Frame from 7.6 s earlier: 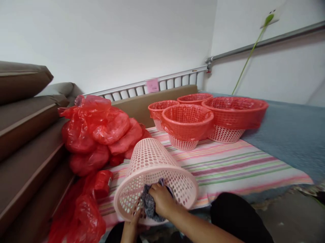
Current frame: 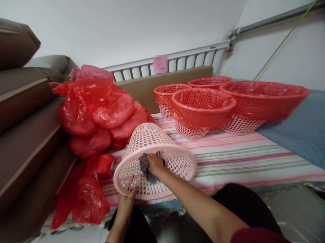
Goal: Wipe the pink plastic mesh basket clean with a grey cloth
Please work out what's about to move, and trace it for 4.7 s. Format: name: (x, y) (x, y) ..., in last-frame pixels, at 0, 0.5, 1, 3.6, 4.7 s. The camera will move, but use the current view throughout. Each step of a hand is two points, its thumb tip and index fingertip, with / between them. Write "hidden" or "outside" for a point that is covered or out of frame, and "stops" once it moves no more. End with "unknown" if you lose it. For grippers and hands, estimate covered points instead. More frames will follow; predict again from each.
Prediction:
pink plastic mesh basket: (153, 161) (162, 161) (162, 162) (159, 160) (159, 160)
grey cloth: (148, 167) (157, 193) (155, 160) (158, 168) (152, 156)
left hand: (138, 183)/(132, 174) (151, 190)/(145, 180) (152, 189)/(147, 180) (146, 186)/(140, 179) (148, 187)/(142, 180)
right hand: (149, 163)/(145, 160) (158, 190)/(153, 181) (150, 144)/(150, 142) (163, 153)/(162, 144) (142, 149)/(141, 141)

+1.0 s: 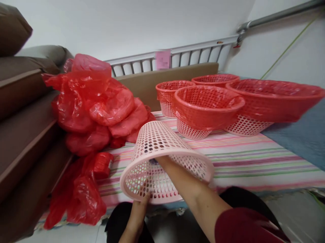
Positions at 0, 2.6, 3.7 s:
grey cloth: (154, 160) (157, 168) (151, 155)
left hand: (149, 190)/(145, 180) (144, 187)/(137, 179) (146, 188)/(140, 179)
right hand: (149, 143)/(149, 141) (163, 153)/(162, 144) (141, 147)/(140, 139)

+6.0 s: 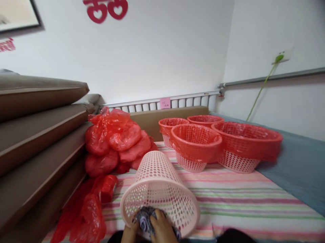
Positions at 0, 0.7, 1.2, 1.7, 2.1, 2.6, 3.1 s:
pink plastic mesh basket: (158, 193) (159, 193) (161, 194) (159, 193) (160, 194) (160, 192) (152, 195)
grey cloth: (148, 220) (161, 220) (150, 204) (151, 192) (152, 232) (154, 192) (146, 193)
left hand: (143, 217)/(141, 210) (141, 220)/(137, 211) (140, 219)/(140, 212) (141, 221)/(141, 214) (142, 221)/(143, 216) (144, 224)/(144, 216) (126, 213)/(127, 205)
right hand: (154, 236)/(149, 222) (169, 229)/(163, 218) (152, 204)/(148, 196) (148, 188)/(147, 183) (155, 238)/(150, 228) (149, 182)/(147, 179) (146, 191)/(144, 186)

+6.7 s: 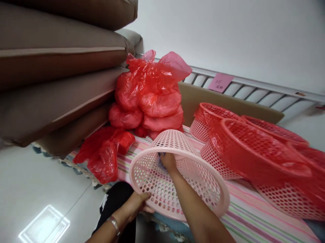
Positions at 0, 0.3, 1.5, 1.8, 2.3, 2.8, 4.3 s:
grey cloth: hidden (151, 182) (151, 189) (151, 191) (162, 167) (156, 165) (164, 165)
left hand: (153, 193)/(152, 188) (154, 195)/(153, 188) (151, 187)/(147, 178) (149, 184)/(147, 180) (151, 186)/(148, 178) (149, 182)/(149, 180) (148, 181)/(147, 177)

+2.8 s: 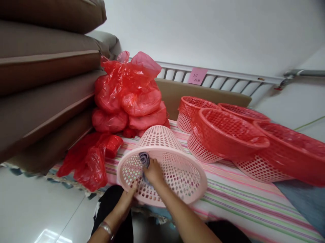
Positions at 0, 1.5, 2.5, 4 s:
pink plastic mesh basket: (161, 166) (162, 166) (160, 164) (154, 161)
grey cloth: (146, 163) (154, 161) (154, 156) (152, 155)
left hand: (139, 180)/(140, 179) (139, 179)/(138, 176) (142, 183)/(141, 180) (140, 181)/(136, 172)
right hand: (146, 166)/(148, 160) (156, 159)/(155, 151) (153, 142)/(153, 137) (148, 143)/(151, 136)

